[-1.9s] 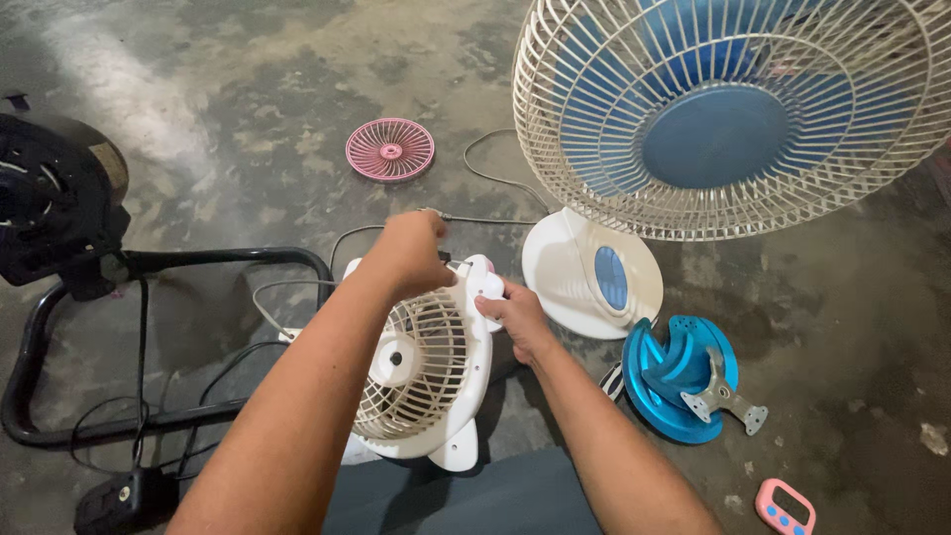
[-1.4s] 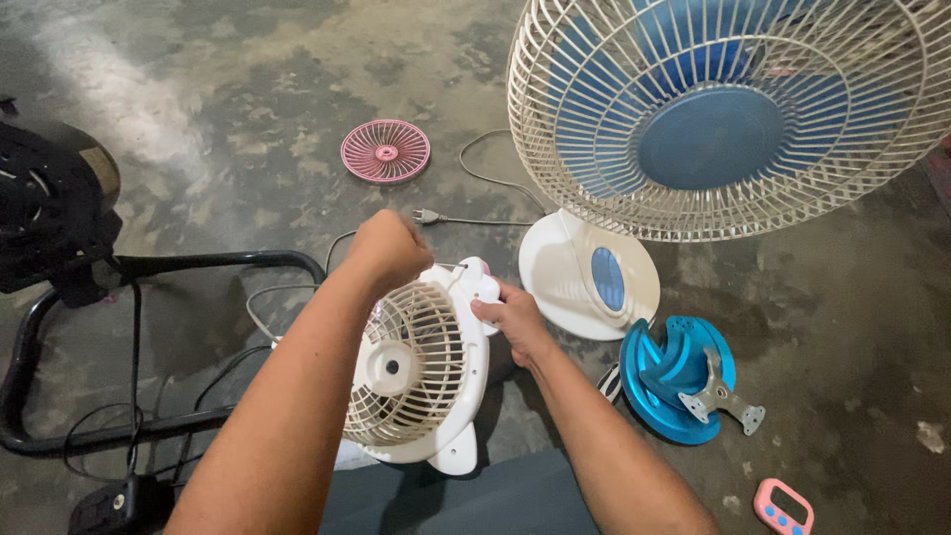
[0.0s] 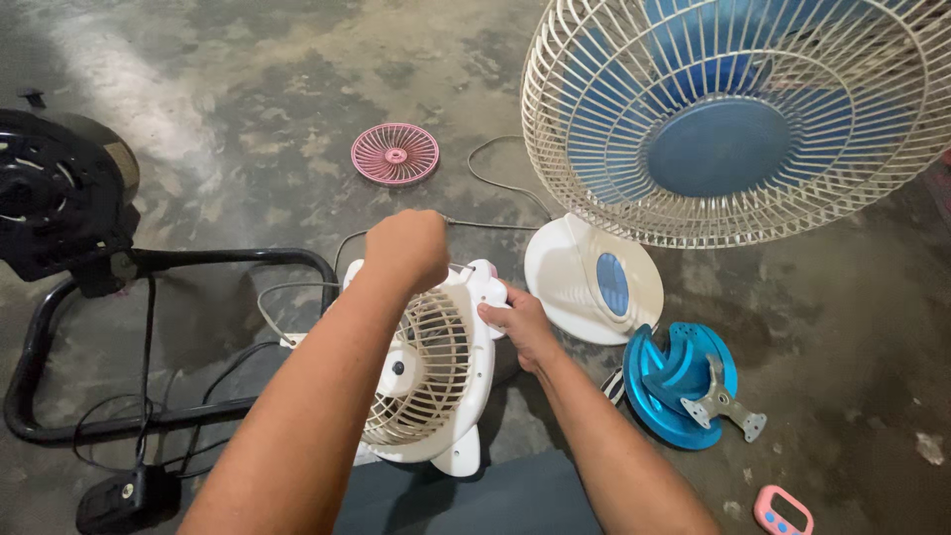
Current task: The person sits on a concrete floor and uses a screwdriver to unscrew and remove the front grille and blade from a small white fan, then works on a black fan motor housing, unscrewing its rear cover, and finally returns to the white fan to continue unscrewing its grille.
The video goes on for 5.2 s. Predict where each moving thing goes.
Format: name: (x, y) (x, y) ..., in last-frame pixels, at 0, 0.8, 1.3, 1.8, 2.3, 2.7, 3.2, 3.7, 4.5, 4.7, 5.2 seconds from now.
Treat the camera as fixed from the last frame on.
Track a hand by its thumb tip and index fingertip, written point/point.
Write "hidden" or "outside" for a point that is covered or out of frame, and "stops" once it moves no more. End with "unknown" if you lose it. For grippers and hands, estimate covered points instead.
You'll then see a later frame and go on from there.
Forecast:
small white cat-shaped fan with pink bow: (423, 366) (423, 367) (424, 367) (423, 368) (423, 367) (425, 367) (425, 366) (419, 364) (431, 312) (436, 297) (435, 280)
yellow and black screwdriver: (453, 266) (452, 266) (444, 268) (453, 267) (448, 266) (443, 266) (453, 269) (438, 261) (396, 224) (390, 226) (379, 233)
left hand: (430, 259)/(430, 250) (437, 254)/(438, 257) (428, 272)/(423, 265) (424, 261)/(426, 249) (422, 264)/(431, 256) (416, 269)/(429, 263) (432, 267)/(431, 261) (416, 267)/(425, 255) (389, 232)/(388, 232) (395, 248)/(373, 251) (438, 281)/(397, 239)
right hand: (481, 311)/(476, 287) (482, 311)/(477, 287) (481, 312)/(476, 292) (482, 313)/(479, 287) (483, 312)/(479, 292) (486, 311)/(482, 290) (484, 311)/(481, 287) (477, 306)/(473, 284) (478, 250)/(484, 227) (475, 224)/(498, 167) (464, 190)/(493, 169)

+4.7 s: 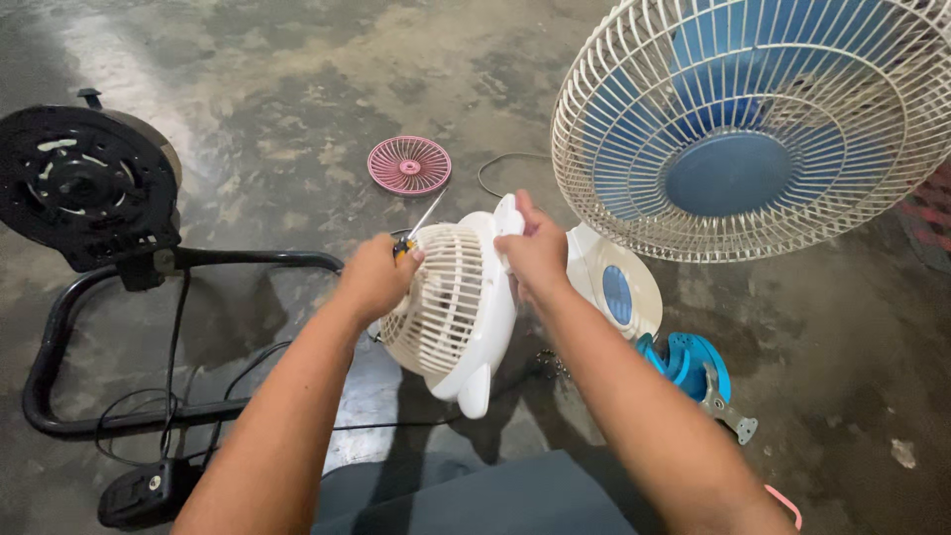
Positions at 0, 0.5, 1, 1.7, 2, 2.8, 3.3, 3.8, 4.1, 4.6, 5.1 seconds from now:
small white cat-shaped fan with pink bow: (453, 305) (452, 287) (463, 275) (466, 281) (470, 281) (466, 269) (468, 272) (460, 283) (465, 281) (477, 275) (457, 280)
yellow and black screwdriver: (412, 235) (404, 241) (408, 230) (413, 214) (399, 246) (381, 253) (374, 254) (364, 282) (371, 278) (380, 279) (347, 291)
left hand: (417, 256)/(393, 258) (460, 288)/(419, 247) (449, 303)/(421, 250) (454, 290)/(423, 219) (452, 304)/(397, 248) (422, 279)/(383, 270) (416, 290)/(377, 277) (410, 319)/(396, 318) (414, 313)/(385, 290) (425, 304)/(390, 287) (354, 322)/(334, 301)
right hand: (494, 236)/(517, 184) (484, 204)/(511, 186) (485, 191)/(510, 176) (495, 226)/(524, 198) (507, 227)/(551, 202) (497, 274)/(549, 250) (505, 292)/(546, 267) (518, 321)/(542, 287) (516, 310)/(544, 279) (522, 307)/(567, 300) (395, 335)/(405, 313)

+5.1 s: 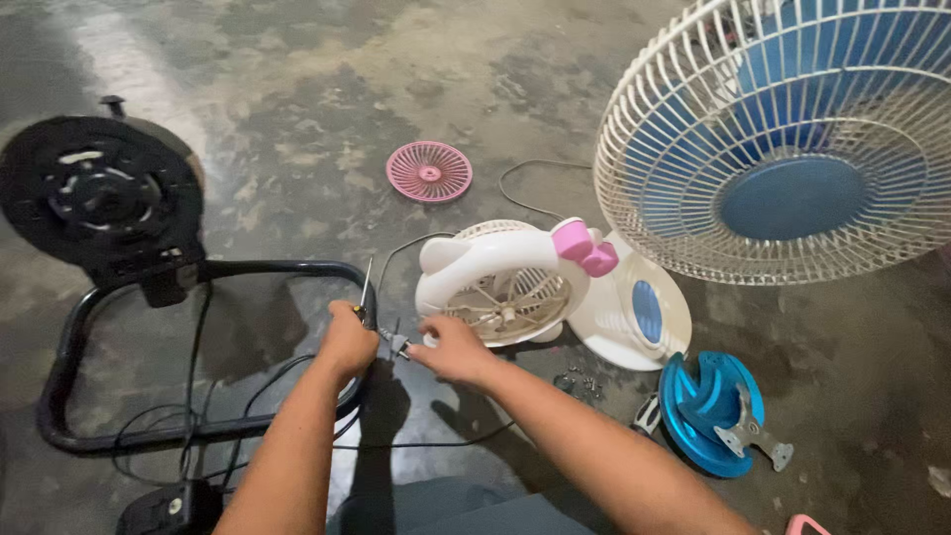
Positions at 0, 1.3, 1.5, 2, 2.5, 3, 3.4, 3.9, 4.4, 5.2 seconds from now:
yellow and black screwdriver: (363, 303) (376, 250) (381, 241) (411, 230) (408, 240) (405, 249) (380, 225) (348, 182) (327, 172) (352, 238)
round pink fan grille: (429, 172) (429, 172) (429, 172) (420, 179) (414, 204) (411, 213) (403, 215) (389, 198) (374, 209) (439, 267)
left hand: (370, 335)/(349, 313) (377, 262)/(366, 250) (383, 250)/(376, 239) (402, 232)/(406, 229) (382, 230)/(379, 229) (411, 261)/(405, 257) (389, 241)/(382, 244) (369, 196)/(375, 204) (332, 204)/(316, 178) (368, 260)/(348, 241)
right hand: (413, 350)/(422, 326) (429, 222)/(435, 206) (435, 225)/(435, 212) (444, 226)/(443, 218) (454, 241)/(448, 229) (439, 254)/(423, 244) (444, 237)/(425, 226) (424, 229)/(415, 211) (412, 205)/(403, 197) (485, 243)/(501, 222)

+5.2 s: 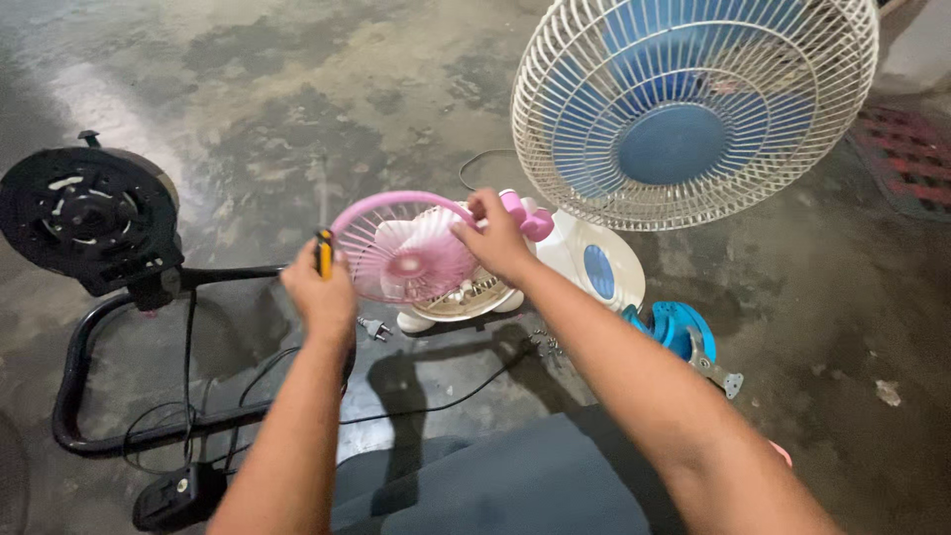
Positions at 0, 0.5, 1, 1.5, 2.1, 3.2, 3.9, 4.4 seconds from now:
small white cat-shaped fan with pink bow: (459, 267) (459, 267) (459, 267) (459, 267) (459, 267) (465, 263) (466, 260) (459, 246)
yellow and black screwdriver: (324, 235) (397, 274) (411, 281) (411, 284) (425, 283) (391, 274) (389, 276) (378, 256)
round pink fan grille: (406, 250) (467, 284) (471, 285) (471, 285) (474, 282) (472, 285) (472, 280) (463, 268)
left hand: (342, 254)/(320, 238) (412, 291)/(402, 289) (423, 300)/(412, 290) (422, 303)/(410, 290) (431, 300)/(418, 282) (428, 305)/(384, 275) (429, 305)/(389, 285) (420, 288)/(381, 270)
right hand: (454, 227)/(467, 206) (515, 273)/(524, 268) (516, 278)/(525, 273) (513, 273)/(522, 266) (497, 286)/(523, 264) (480, 300)/(539, 266) (502, 294)/(541, 243) (490, 285)/(532, 231)

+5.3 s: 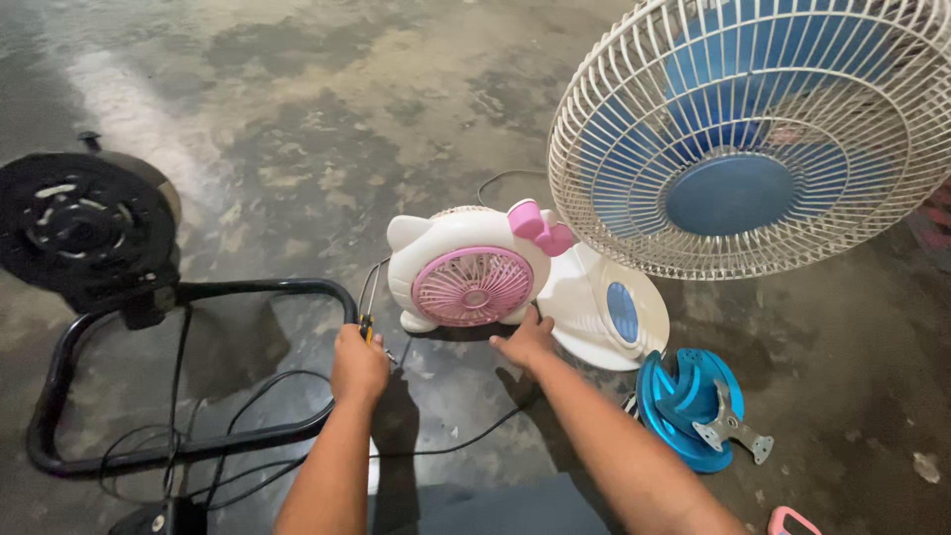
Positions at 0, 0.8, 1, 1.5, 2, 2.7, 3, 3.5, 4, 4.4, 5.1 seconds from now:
yellow and black screwdriver: (367, 317) (310, 370) (296, 379) (224, 413) (170, 438) (143, 457) (150, 453) (180, 443) (185, 442) (213, 435) (195, 448)
black fan motor on tubular stand: (147, 308) (147, 308) (147, 308) (147, 308) (148, 299) (170, 294) (176, 302) (207, 318) (208, 319) (200, 323) (200, 323)
left hand: (377, 334)/(360, 333) (316, 392)/(303, 391) (301, 402)/(288, 396) (230, 438)/(213, 438) (178, 455)/(161, 450) (156, 473)/(137, 466) (158, 472)/(139, 463) (184, 471)/(166, 459) (191, 465)/(171, 449) (219, 456)/(201, 444) (200, 474)/(183, 462)
right hand: (492, 341)/(536, 304) (414, 389)/(447, 327) (394, 402)/(424, 339) (345, 426)/(367, 373) (288, 442)/(300, 400) (288, 429)/(272, 418) (307, 427)/(285, 418) (347, 430)/(324, 422) (338, 415)/(319, 372) (356, 402)/(348, 349) (313, 422)/(312, 353)

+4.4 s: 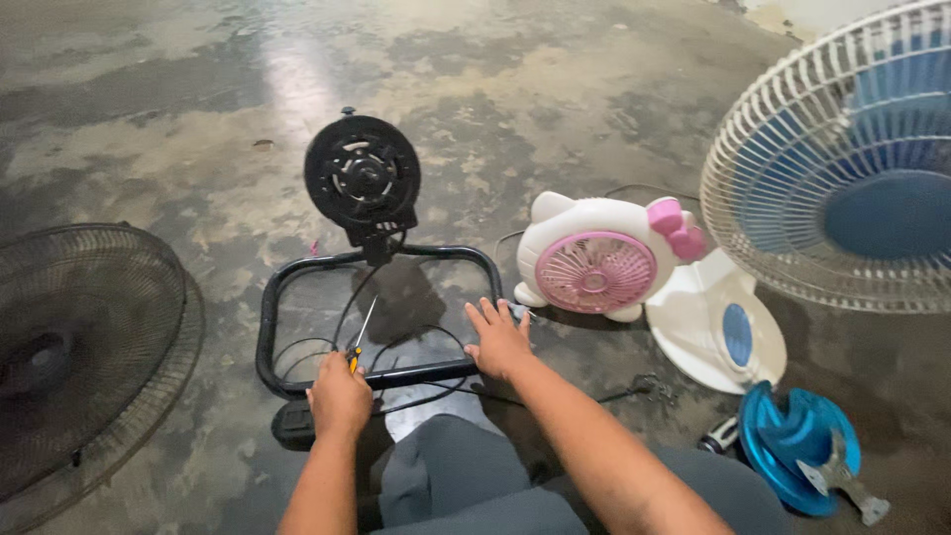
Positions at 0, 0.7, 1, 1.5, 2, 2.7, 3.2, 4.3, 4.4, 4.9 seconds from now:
yellow and black screwdriver: (357, 349) (351, 352) (335, 357) (452, 323) (576, 329) (599, 365) stops
left hand: (359, 367)/(346, 355) (353, 372)/(339, 361) (351, 378)/(311, 356) (452, 342)/(441, 329) (569, 347)/(565, 325) (596, 381)/(589, 360) stops
right hand: (469, 352)/(469, 305) (438, 356)/(446, 298) (433, 351)/(439, 294) (553, 350)/(567, 304) (669, 371)/(673, 349) (663, 391)/(657, 383) (652, 384)/(651, 378) (656, 393)/(651, 386) (656, 394)/(651, 383) (660, 382)/(657, 373)

